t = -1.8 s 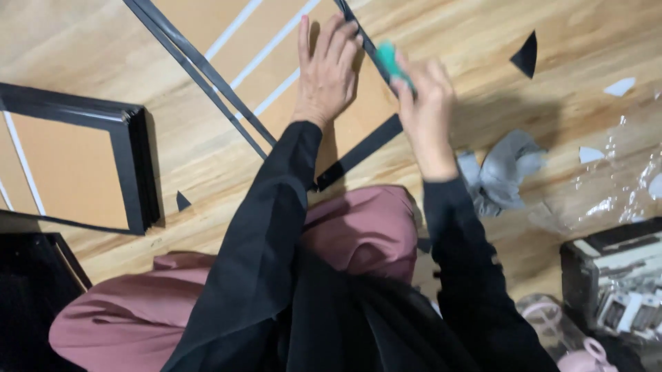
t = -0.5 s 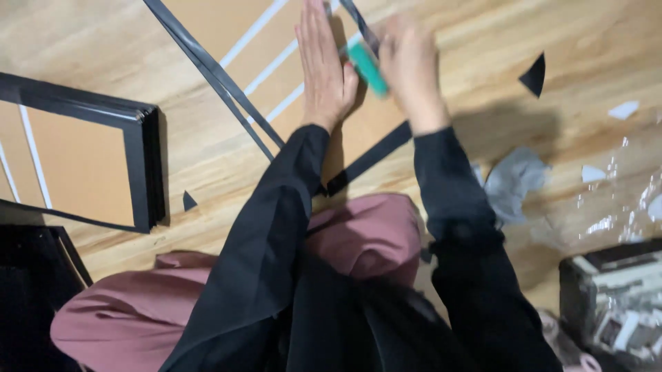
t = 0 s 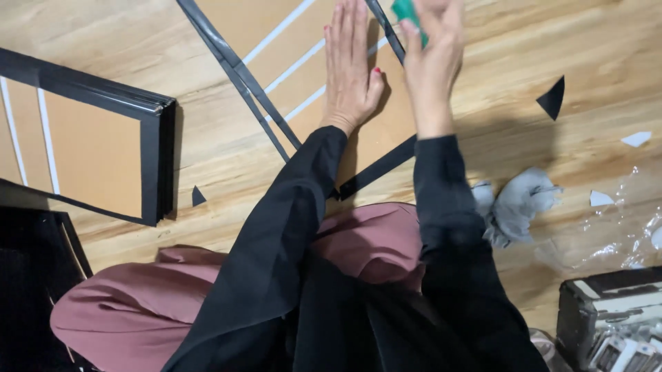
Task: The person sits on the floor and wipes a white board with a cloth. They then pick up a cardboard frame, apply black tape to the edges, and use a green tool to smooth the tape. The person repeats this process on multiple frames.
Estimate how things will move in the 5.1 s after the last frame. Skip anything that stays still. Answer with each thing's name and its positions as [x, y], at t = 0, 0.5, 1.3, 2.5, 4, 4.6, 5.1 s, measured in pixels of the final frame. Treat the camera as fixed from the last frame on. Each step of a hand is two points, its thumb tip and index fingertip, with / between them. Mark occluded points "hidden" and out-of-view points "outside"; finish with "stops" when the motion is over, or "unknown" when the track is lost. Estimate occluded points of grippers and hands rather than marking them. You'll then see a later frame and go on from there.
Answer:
green smoothing tool: [410, 21] [438, 66] [416, 106] [417, 140] hidden [454, 247] [454, 247]
grey cloth: [519, 206] [519, 206] [519, 206] [519, 206] [414, 131] [479, 240] [506, 259]
black-edged cardboard panel: [308, 64] [307, 66] [325, 72] [333, 88] [344, 122] [350, 141] [358, 132]
left hand: [380, 62]/[362, 7] [385, 66]/[379, 13] [402, 88]/[421, 59] [407, 87]/[406, 79] [381, 157]/[391, 117] [328, 169]/[307, 139] [297, 150]/[291, 129]
right hand: [400, 25]/[405, 0] [421, 74]/[426, 51] [423, 114]/[416, 93] [426, 152]/[422, 146] [409, 165]/[398, 145] [510, 233]/[521, 215] [445, 147]/[437, 148]

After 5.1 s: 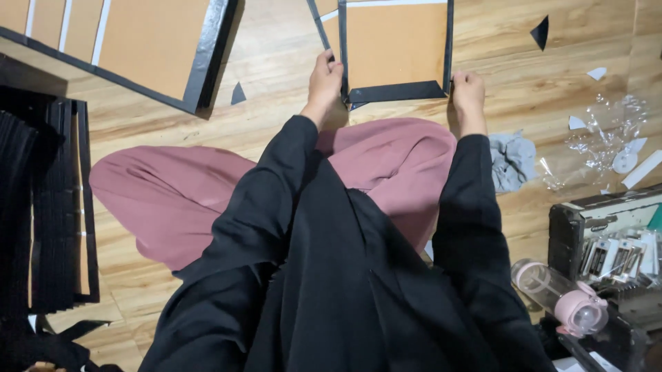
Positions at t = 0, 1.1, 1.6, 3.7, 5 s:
grey cloth: [511, 161] [511, 161] [511, 161] hidden outside
black-edged cardboard panel: [396, 43] [506, 76] [504, 78] [509, 48] [509, 48]
black-edged cardboard panel: [327, 21] [383, 48] [388, 53] [285, 75] [305, 25]
left hand: [338, 63]/[331, 51] [344, 73]/[344, 74] [350, 81]/[352, 73] [232, 84]/[220, 93] [383, 28]/outside
right hand: [458, 74]/[450, 77] [574, 86]/[576, 86] [526, 93]/[537, 81] [469, 13]/outside [412, 11]/outside

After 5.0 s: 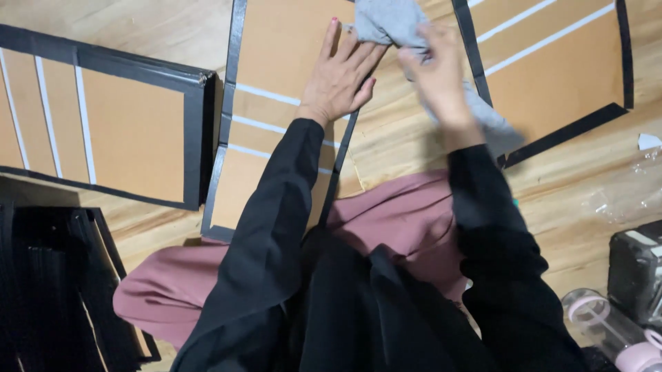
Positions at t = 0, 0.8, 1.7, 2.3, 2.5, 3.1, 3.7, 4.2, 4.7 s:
green smoothing tool: [515, 204] [515, 204] [515, 204] [506, 188] [462, 135] [389, 61] [382, 53] [395, 20] [419, 1]
grey cloth: [403, 29] [454, 25] [473, 71] stops
black-edged cardboard panel: [281, 103] [294, 94] [294, 95] [289, 97] [291, 97] [291, 95] [292, 95] [295, 91] [293, 90]
left hand: [376, 80]/[387, 42] [385, 44]/[367, 37] [376, 36]/[367, 37] [383, 33]/[369, 27] [384, 32]/[370, 20] [385, 24]/[379, 11] [377, 20]/[385, 4] [371, 22]/outside [392, 21]/outside
right hand: [411, 50]/[423, 30] [447, 38]/[445, 35] [508, 183]/[507, 174] [505, 190]/[512, 183] [459, 136]/[465, 122] [377, 61]/[382, 51] [378, 52]/[385, 50] [390, 17]/[403, 2] outside

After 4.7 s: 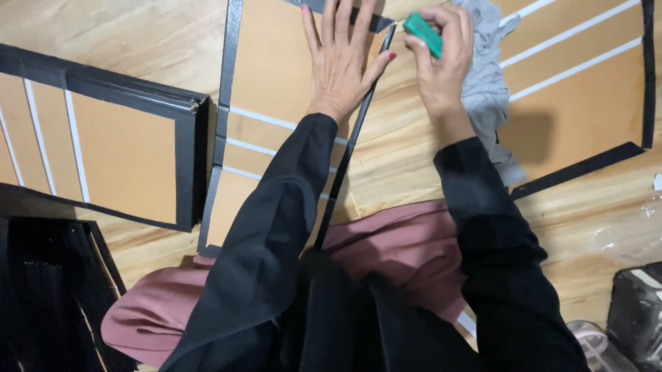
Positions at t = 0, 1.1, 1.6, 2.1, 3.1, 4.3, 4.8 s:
green smoothing tool: [424, 34] [401, 88] [399, 93] [455, 78] [462, 105] stops
black-edged cardboard panel: [288, 116] [301, 116] [301, 118] [275, 165] outside [207, 325] outside
left hand: [395, 48]/outside [383, 39]/[382, 2] [381, 38]/[384, 3] [309, 148]/[240, 136] [116, 241]/[144, 239] [312, 220]/[313, 218] [293, 293]/[265, 290]
right hand: [412, 29]/[423, 17] [395, 84]/[399, 67] [400, 84]/[399, 71] [452, 90]/[460, 62] [363, 209]/[356, 195] [343, 213]/[343, 210] [356, 207]/[370, 202]

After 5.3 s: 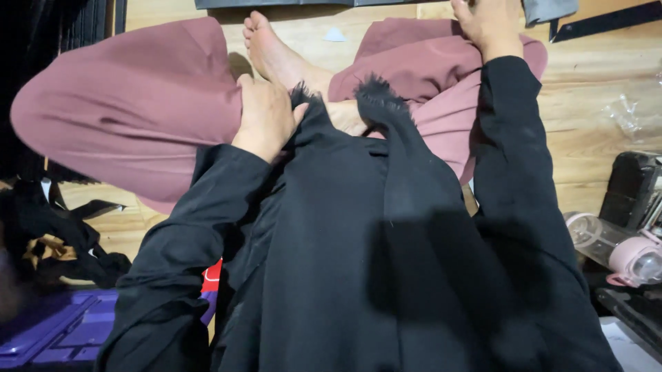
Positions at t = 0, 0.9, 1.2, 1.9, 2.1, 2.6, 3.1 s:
black-edged cardboard panel: [321, 3] [321, 3] [321, 3] [321, 3] [321, 3] outside outside
left hand: [306, 105]/[269, 98] [270, 141]/[230, 121] [302, 131]/[256, 103] [321, 58]/[314, 44] outside outside outside
right hand: outside/[475, 6] [346, 59]/[368, 64] [390, 97]/[424, 129] [388, 53]/[394, 49] outside outside outside

